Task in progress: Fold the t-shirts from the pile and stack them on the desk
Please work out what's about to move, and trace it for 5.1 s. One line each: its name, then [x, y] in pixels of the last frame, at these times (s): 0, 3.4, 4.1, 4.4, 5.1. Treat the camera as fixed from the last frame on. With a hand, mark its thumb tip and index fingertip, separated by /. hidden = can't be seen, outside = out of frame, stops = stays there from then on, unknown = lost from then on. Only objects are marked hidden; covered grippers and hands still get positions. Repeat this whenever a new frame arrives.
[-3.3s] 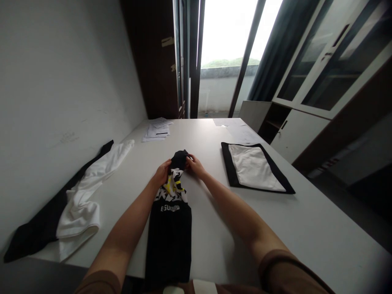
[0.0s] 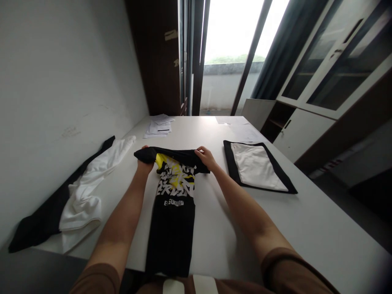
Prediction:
black t-shirt with white and yellow print: [174, 200] [178, 172] [166, 169] [162, 169] [175, 197]
left hand: [145, 147]/[148, 146] [137, 123]/[139, 126] unknown
right hand: [195, 151]/[197, 153] [212, 127]/[212, 129] unknown

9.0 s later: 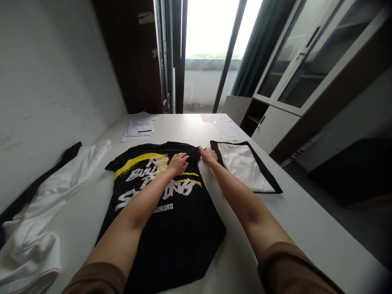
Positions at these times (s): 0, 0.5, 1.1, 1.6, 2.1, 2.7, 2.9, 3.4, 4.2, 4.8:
black t-shirt with white and yellow print: [164, 198] [164, 199] [160, 200] [159, 200] [159, 200] [159, 201] [155, 194] [155, 194] [155, 194] [153, 198]
left hand: [189, 164]/[190, 158] [167, 163]/[169, 160] [118, 157]/[115, 162] [113, 155]/[115, 156] unknown
right hand: [198, 147]/[202, 152] [205, 150]/[206, 149] [174, 157]/[176, 152] [176, 159]/[176, 154] [177, 159]/[176, 155] [178, 162]/[178, 156] [177, 161]/[178, 156] [178, 152]/[180, 147] [192, 166]/[191, 164] [202, 199]/[204, 199]

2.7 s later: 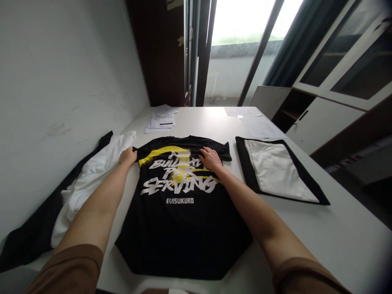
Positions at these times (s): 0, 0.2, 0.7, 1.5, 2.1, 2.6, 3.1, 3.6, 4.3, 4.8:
left hand: [136, 152]/[134, 151] [143, 147]/[142, 145] [170, 147]/[166, 142] [163, 160]/[164, 155] [218, 188]/[220, 178] [220, 188]/[222, 179] [158, 184]/[158, 175] [134, 212]/[134, 206] [129, 218]/[127, 201] [113, 231]/[117, 226]
right hand: [200, 156]/[200, 150] [199, 155]/[200, 150] [200, 146]/[202, 141] [215, 162]/[214, 160] [226, 197]/[229, 197] [236, 241]/[232, 240] [211, 197]/[209, 195] [198, 176]/[196, 171] stops

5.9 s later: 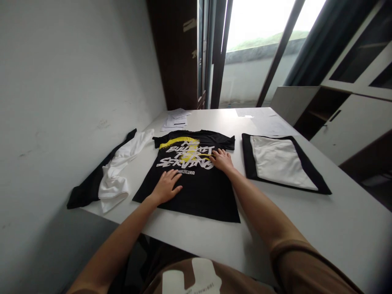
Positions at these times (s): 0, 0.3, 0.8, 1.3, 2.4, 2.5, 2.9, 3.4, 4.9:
black t-shirt with white and yellow print: [190, 168] [190, 168] [187, 168] [188, 174] [183, 175] [184, 175] [180, 175] [177, 177] [178, 173]
left hand: [181, 187]/[183, 176] [216, 223]/[223, 203] [232, 220]/[230, 214] [227, 225]/[233, 218] [199, 211]/[210, 211] [193, 209]/[204, 209] [187, 203]/[194, 205] [174, 206]/[181, 199] [173, 204]/[179, 201]
right hand: [210, 157]/[213, 152] [209, 157]/[212, 151] [210, 158]/[213, 153] [229, 148]/[237, 146] unknown

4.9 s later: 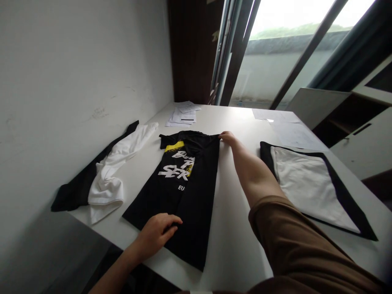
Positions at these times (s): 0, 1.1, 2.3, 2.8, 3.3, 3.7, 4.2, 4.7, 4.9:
black t-shirt with white and yellow print: [183, 185] [183, 183] [183, 183] [184, 185] [190, 183] [193, 183] stops
left hand: [175, 227]/[182, 224] [186, 218]/[192, 196] [151, 196]/[148, 188] [150, 202]/[150, 187] [172, 228]/[192, 213] [171, 232]/[192, 220] [175, 224]/[182, 223] [175, 233]/[176, 235] [177, 235]/[176, 235]
right hand: [219, 138]/[220, 136] [203, 146]/[204, 140] [163, 139]/[167, 136] [183, 124]/[183, 125] [206, 129]/[205, 130] [217, 134]/[216, 134] [218, 137]/[220, 136] [218, 137]/[215, 134] [217, 137]/[218, 137]

